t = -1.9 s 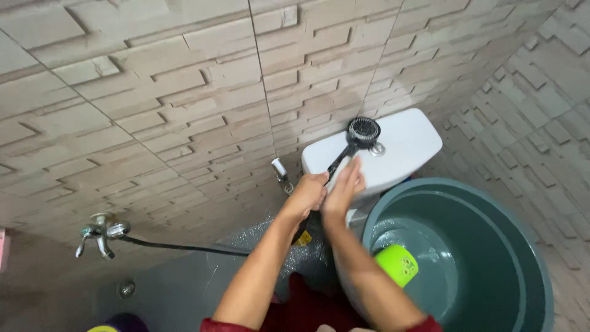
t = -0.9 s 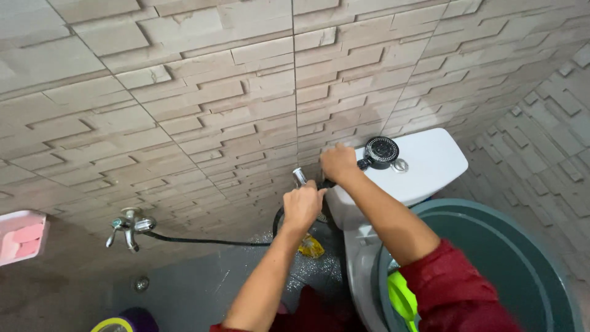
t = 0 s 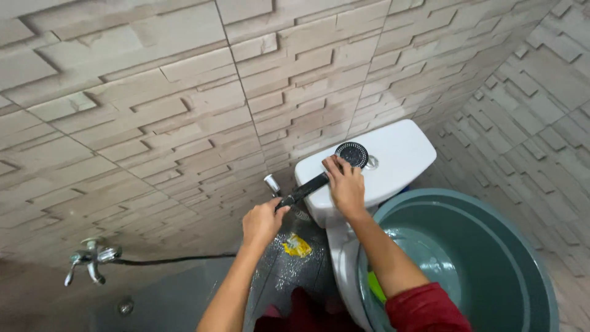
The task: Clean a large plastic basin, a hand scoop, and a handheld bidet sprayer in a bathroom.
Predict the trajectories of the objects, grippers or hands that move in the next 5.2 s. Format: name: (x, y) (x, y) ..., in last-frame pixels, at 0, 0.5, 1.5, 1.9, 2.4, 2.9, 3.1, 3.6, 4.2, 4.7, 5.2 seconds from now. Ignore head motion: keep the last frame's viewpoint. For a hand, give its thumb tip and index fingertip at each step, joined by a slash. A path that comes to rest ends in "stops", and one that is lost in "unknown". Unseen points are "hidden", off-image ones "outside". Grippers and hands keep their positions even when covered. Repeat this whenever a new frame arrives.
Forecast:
black handheld shower head with hose: (322, 180) (328, 176) (323, 182) (328, 184) (335, 189) (336, 188) (334, 193) (332, 193) (329, 189) (318, 196) (340, 173)
small wooden scrub brush: (335, 163) (358, 147) (340, 162) (343, 165) (372, 167) (370, 164) (372, 187) (368, 186) (368, 167) (334, 169) (328, 178)
left hand: (287, 205)/(281, 198) (281, 207)/(275, 197) (274, 200)/(266, 196) (280, 203)/(272, 198) (282, 208)/(272, 203) (282, 212)/(272, 210) (277, 217)/(268, 212) (277, 217)/(267, 212) (280, 219)/(270, 216) (279, 219)/(274, 214) (291, 214)/(294, 218)
right hand: (322, 177)/(320, 161) (346, 161)/(343, 144) (344, 174)/(336, 160) (345, 182)/(338, 165) (362, 181)/(358, 163) (356, 184)/(353, 165) (362, 194)/(358, 175) (359, 199)/(355, 180) (352, 184)/(351, 167) (325, 183)/(324, 166) (314, 188)/(316, 168)

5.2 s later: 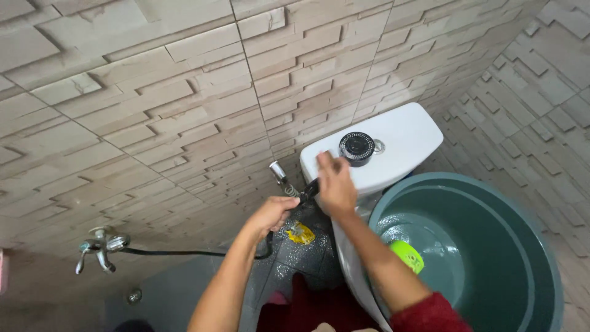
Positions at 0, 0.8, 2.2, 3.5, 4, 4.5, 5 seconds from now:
black handheld shower head with hose: (345, 159) (333, 150) (366, 129) (397, 114) (393, 113) (396, 115) (379, 120)
small wooden scrub brush: (333, 163) (327, 152) (388, 155) (330, 156) (333, 160) (347, 137) (312, 176)
left hand: (296, 199)/(299, 204) (288, 195)/(286, 204) (320, 153)/(312, 155) (309, 183)/(305, 189) (309, 186)/(307, 188) (290, 204)/(288, 202) (296, 194)/(305, 193)
right hand: (319, 173)/(321, 153) (320, 166)/(316, 149) (381, 154)/(381, 150) (328, 164)/(322, 147) (331, 163)/(323, 150) (338, 150)/(336, 132) (301, 185)/(303, 169)

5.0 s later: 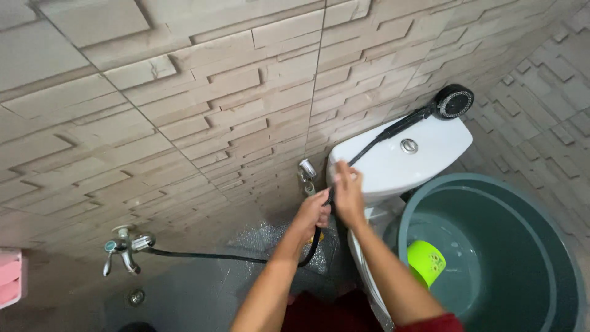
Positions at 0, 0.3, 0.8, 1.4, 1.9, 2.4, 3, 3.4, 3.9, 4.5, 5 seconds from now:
black handheld shower head with hose: (416, 116) (417, 113) (425, 110) (431, 118) (423, 119) (428, 114) (422, 120) (413, 117) (400, 120) (396, 126) (395, 122)
small wooden scrub brush: (345, 171) (345, 162) (380, 147) (312, 173) (334, 159) (313, 163) (320, 165) (310, 166) (301, 163) (355, 138) (360, 133)
left hand: (325, 189)/(333, 188) (329, 187)/(335, 176) (324, 206)/(325, 188) (304, 191)/(311, 182) (312, 203)/(317, 188) (293, 198)/(298, 190) (287, 175)/(310, 184) (277, 167)/(300, 179) (287, 167)/(298, 179) (306, 179)/(307, 186) (299, 187)/(296, 197)
right hand: (334, 180)/(335, 164) (339, 172)/(342, 158) (352, 156)/(377, 135) (311, 175)/(317, 155) (320, 166)/(340, 141) (309, 170)/(314, 151) (310, 177)/(324, 150) (307, 175)/(309, 154) (303, 173)/(303, 154) (355, 145)/(355, 127) (350, 143)/(351, 127)

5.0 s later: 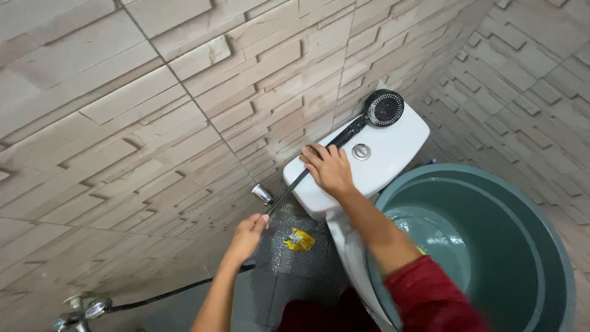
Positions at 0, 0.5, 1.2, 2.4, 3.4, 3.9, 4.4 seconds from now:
black handheld shower head with hose: (351, 130) (350, 138) (360, 130) (314, 164) (315, 175) (320, 172) (321, 176)
small wooden scrub brush: (313, 152) (319, 157) (347, 137) (352, 129) (331, 152) (342, 128) (336, 148)
left hand: (265, 216)/(265, 226) (251, 217)/(250, 227) (312, 183)/(305, 172) (260, 203)/(255, 201) (287, 200)/(279, 188) stops
right hand: (304, 165)/(302, 148) (324, 153)/(324, 145) (342, 147)/(339, 132) (343, 147)/(337, 134) (332, 162)/(325, 149) (334, 150)/(327, 140) (333, 159)/(324, 151)

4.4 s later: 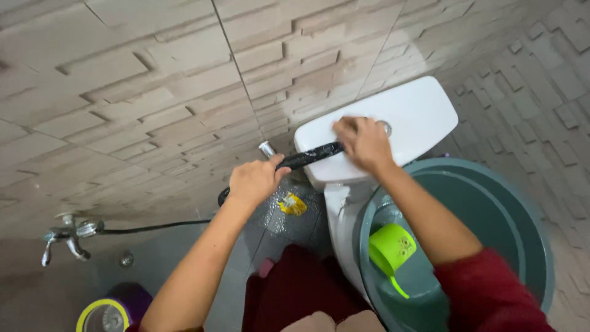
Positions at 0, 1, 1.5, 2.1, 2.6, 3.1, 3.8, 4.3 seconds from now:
black handheld shower head with hose: (326, 150) (329, 150) (329, 138) (369, 116) (407, 91) stops
small wooden scrub brush: (348, 124) (353, 143) (357, 105) (418, 99) (395, 90) (342, 123) (319, 146) (342, 127)
left hand: (287, 171)/(280, 158) (292, 174)/(282, 162) (291, 174)/(280, 163) (335, 145)/(325, 134) (332, 139)/(323, 131) (315, 154)/(308, 157) (312, 161)/(305, 165) (312, 159)/(304, 165)
right hand: (342, 136)/(335, 125) (346, 152)/(348, 132) (348, 121)/(347, 107) (405, 108)/(420, 88) (384, 102)/(386, 82) (333, 138)/(326, 119) (323, 147)/(318, 131) (328, 140)/(324, 123)

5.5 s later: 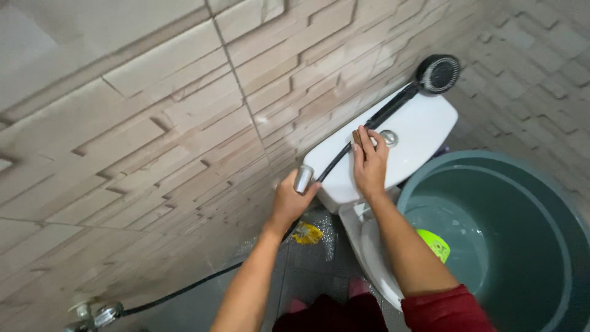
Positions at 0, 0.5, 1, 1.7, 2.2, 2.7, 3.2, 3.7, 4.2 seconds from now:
small wooden scrub brush: (360, 137) (350, 156) (323, 149) (278, 180) (283, 179) (297, 175) (286, 183) (283, 186) (307, 182)
chrome bidet sprayer: (303, 179) (327, 187) (313, 171) (254, 176) (234, 196) (268, 188) (247, 184) (259, 189) (268, 187)
left hand: (319, 183)/(307, 178) (336, 197)/(328, 190) (321, 180)/(316, 164) (267, 168)/(268, 163) (249, 185)/(244, 188) (286, 189)/(279, 178) (270, 181)/(265, 184) (276, 182)/(269, 175) (283, 182)/(277, 180)
right hand: (354, 146)/(359, 127) (360, 144)/(349, 140) (322, 164)/(325, 142) (285, 182)/(288, 161) (274, 187)/(283, 165) (288, 178)/(298, 162) (288, 180)/(298, 161) (283, 180)/(288, 161) (303, 176)/(310, 158)

